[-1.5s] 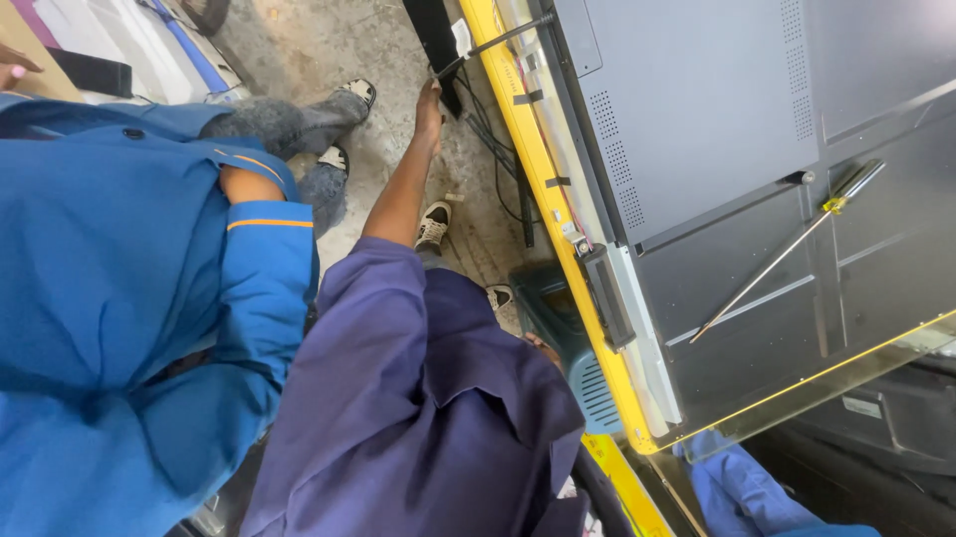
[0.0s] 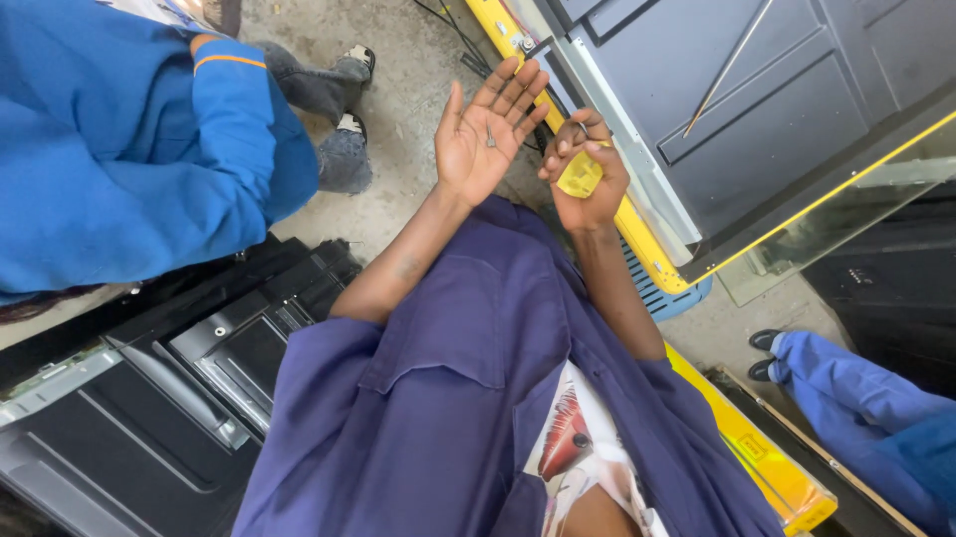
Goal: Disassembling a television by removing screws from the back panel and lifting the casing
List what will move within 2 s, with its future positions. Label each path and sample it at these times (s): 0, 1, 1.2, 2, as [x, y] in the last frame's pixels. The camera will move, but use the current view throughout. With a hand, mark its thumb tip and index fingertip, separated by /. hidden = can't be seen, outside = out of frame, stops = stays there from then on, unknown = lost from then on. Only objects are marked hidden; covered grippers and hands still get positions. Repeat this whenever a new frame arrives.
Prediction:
small yellow packet: [580, 175] [550, 195] [550, 207] [564, 205]
left hand: [456, 83]/[517, 59] [531, 140]/[556, 147] [505, 130]/[527, 136] [528, 186]/[536, 198]
right hand: [587, 143]/[574, 119] [533, 155]/[532, 167] [538, 168]/[523, 162] [546, 210]/[560, 180]

